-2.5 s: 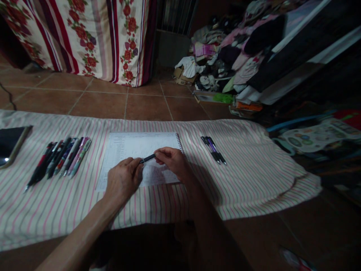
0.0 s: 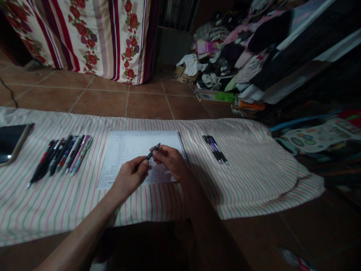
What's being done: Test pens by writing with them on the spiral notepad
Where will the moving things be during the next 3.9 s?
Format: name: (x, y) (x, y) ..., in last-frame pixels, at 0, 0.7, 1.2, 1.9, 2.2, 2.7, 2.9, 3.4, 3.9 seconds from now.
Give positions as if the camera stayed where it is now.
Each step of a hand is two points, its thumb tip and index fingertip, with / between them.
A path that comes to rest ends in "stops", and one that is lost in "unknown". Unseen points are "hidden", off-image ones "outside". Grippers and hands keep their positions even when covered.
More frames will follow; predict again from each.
black click pen: (149, 156) (148, 155) (149, 155) (150, 155) (152, 155) (155, 154) (154, 153) (157, 153) (158, 154)
left hand: (150, 161)/(152, 162) (147, 162)/(150, 163) (146, 162)/(150, 162) (149, 162)/(150, 158) (152, 162)/(153, 160) (154, 163)/(153, 164) (152, 162)/(153, 165) (155, 161)/(156, 168) (153, 163)/(155, 169)
right hand: (152, 152)/(150, 151) (151, 151)/(150, 149) (151, 151)/(150, 150) (155, 152)/(151, 146) (157, 149)/(154, 145) (160, 148)/(158, 145) (159, 148)/(157, 146) (168, 142)/(163, 138) (169, 142)/(164, 141)

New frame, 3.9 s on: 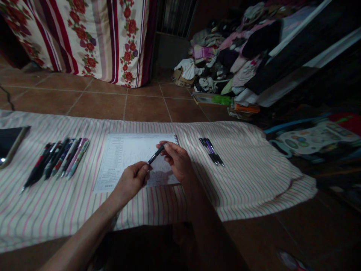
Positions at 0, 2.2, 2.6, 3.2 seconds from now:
black click pen: (155, 157) (129, 150) (120, 151) (128, 152)
left hand: (150, 166)/(151, 172) (125, 163)/(129, 164) (121, 158)/(129, 158) (130, 158)/(137, 152)

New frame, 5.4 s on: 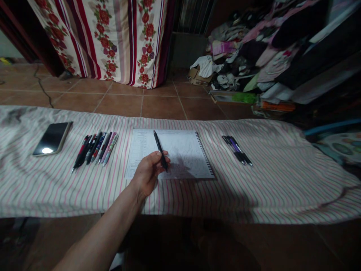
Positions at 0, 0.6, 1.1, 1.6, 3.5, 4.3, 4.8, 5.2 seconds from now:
black click pen: (161, 151) (161, 151) (163, 150) (169, 153) (183, 145) (174, 146) stops
left hand: (162, 155)/(167, 154) (162, 155)/(167, 155) (167, 154)/(170, 158) (166, 153)/(169, 167) unknown

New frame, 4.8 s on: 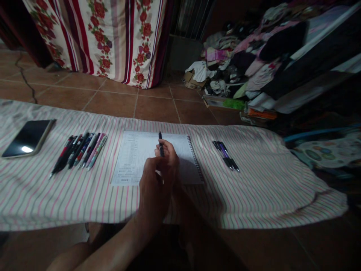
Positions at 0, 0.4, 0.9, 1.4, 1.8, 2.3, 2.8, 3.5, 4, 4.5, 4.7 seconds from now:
black click pen: (162, 151) (163, 150) (163, 148) (158, 149) (157, 150) (156, 149) (156, 150) (164, 146) (165, 140) (157, 140) (155, 143)
left hand: (168, 168)/(165, 164) (163, 165)/(163, 157) (166, 166)/(171, 154) (169, 170)/(172, 158) (167, 172)/(170, 161) (165, 171)/(170, 163) (166, 171)/(170, 162) (164, 171)/(167, 154) (157, 167)/(164, 165) (147, 175)/(149, 166) (141, 173)/(144, 166)
right hand: (156, 152)/(159, 142) (162, 148)/(160, 140) (166, 146)/(160, 140) (163, 151)/(154, 144) (159, 154)/(152, 146) (159, 155)/(153, 147) (160, 154)/(154, 146) (161, 147)/(162, 141) (170, 139)/(166, 138) (157, 138)/(155, 138) (145, 141)/(150, 141)

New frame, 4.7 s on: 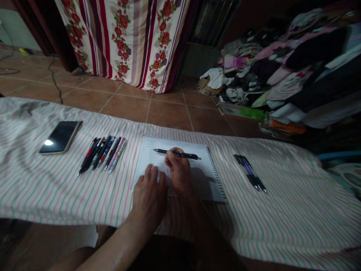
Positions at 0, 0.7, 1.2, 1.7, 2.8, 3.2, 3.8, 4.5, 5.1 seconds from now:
black click pen: (178, 154) (156, 148) (155, 146) (154, 147) (154, 148) (157, 148) (185, 149) (285, 163) (300, 186)
left hand: (161, 184)/(163, 176) (151, 169)/(153, 159) (149, 169)/(152, 161) (148, 170)/(151, 161) (148, 170)/(152, 163) (148, 169)/(151, 164) (150, 166)/(151, 168) (159, 167)/(153, 168) (160, 169)/(155, 169)
right hand: (168, 151)/(171, 151) (148, 146)/(150, 145) (147, 146)/(147, 146) (147, 147)/(146, 148) (148, 148)/(147, 147) (150, 146)/(150, 145) (171, 146)/(172, 143) (250, 161)/(248, 157) (278, 185)/(290, 184)

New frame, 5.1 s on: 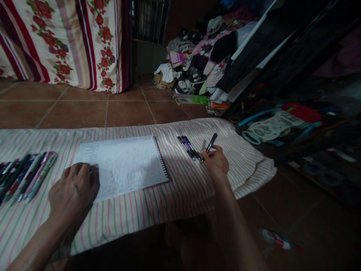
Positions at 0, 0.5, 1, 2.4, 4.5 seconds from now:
black click pen: (209, 147) (201, 146) (194, 147) stops
left hand: (96, 172)/(93, 173) (96, 173)/(91, 175) (94, 173)/(91, 175) (33, 173)/(39, 174) outside
right hand: (204, 151)/(211, 147) (202, 152)/(205, 149) (198, 151)/(197, 147) (117, 154)/(113, 151) unknown

